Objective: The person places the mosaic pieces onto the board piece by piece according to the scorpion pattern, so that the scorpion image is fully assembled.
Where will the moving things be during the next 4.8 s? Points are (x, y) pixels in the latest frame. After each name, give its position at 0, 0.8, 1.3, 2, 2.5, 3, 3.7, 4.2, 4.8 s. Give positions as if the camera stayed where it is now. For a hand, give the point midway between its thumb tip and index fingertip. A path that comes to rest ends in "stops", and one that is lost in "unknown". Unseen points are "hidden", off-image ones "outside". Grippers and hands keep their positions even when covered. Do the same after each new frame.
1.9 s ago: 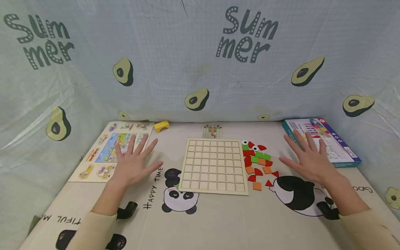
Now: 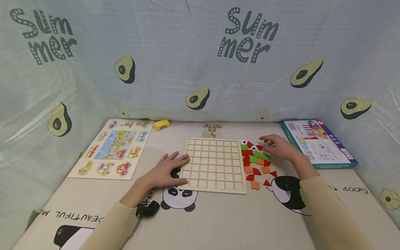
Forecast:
red quarter-circle tile: (260, 147) (260, 146) (262, 147) (259, 148) (250, 144) (239, 147) (235, 150) stops
right hand: (258, 144) (256, 148) (257, 149) (256, 145) (247, 144) (236, 146) (234, 148) stops

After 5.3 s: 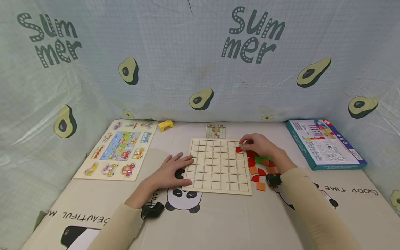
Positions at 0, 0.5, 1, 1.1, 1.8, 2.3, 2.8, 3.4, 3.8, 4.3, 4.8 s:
red quarter-circle tile: (255, 145) (255, 145) (255, 145) (254, 146) (256, 146) (256, 146) (245, 141) (233, 143) stops
right hand: (238, 146) (247, 139) (252, 143) (252, 143) (253, 145) (253, 143) (243, 139) (231, 140) (229, 142) stops

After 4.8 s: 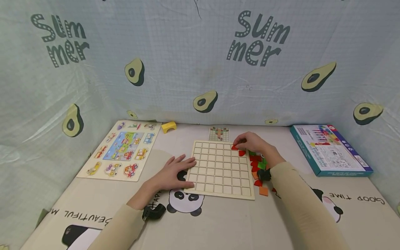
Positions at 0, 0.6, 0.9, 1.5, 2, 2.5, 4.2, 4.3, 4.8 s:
green square tile: (252, 153) (252, 153) (252, 153) (252, 153) (252, 153) (252, 153) (235, 150) stops
right hand: (232, 146) (231, 147) (234, 145) (246, 144) (250, 151) (249, 152) (232, 148) (232, 149) (232, 152)

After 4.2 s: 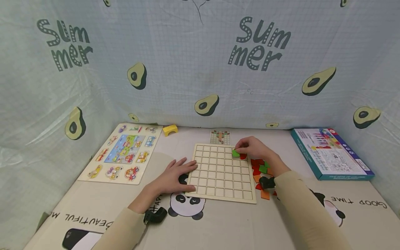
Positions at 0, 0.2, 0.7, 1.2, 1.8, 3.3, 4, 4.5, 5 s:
red quarter-circle tile: (259, 162) (259, 162) (259, 162) (259, 162) (259, 162) (259, 162) (261, 158) (258, 153) (246, 152)
right hand: (233, 151) (233, 152) (233, 155) (233, 155) (245, 148) (257, 158) (257, 157) (254, 152) (242, 149)

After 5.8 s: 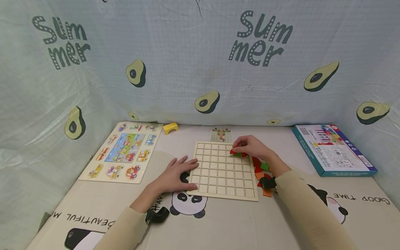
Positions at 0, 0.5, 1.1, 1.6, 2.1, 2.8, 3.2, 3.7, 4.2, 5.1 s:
right hand: (230, 149) (229, 150) (229, 150) (228, 149) (226, 149) (226, 153) (226, 151) (241, 141) (257, 149) (262, 154)

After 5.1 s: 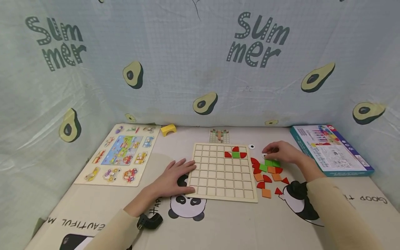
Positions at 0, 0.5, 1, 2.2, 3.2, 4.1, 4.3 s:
round black-and-white eye tile: (266, 156) (265, 156) (264, 156) (263, 155) (246, 148) (231, 146) (230, 146)
right hand: (261, 155) (262, 156) (260, 156) (259, 156) (243, 149) (228, 147) (227, 147)

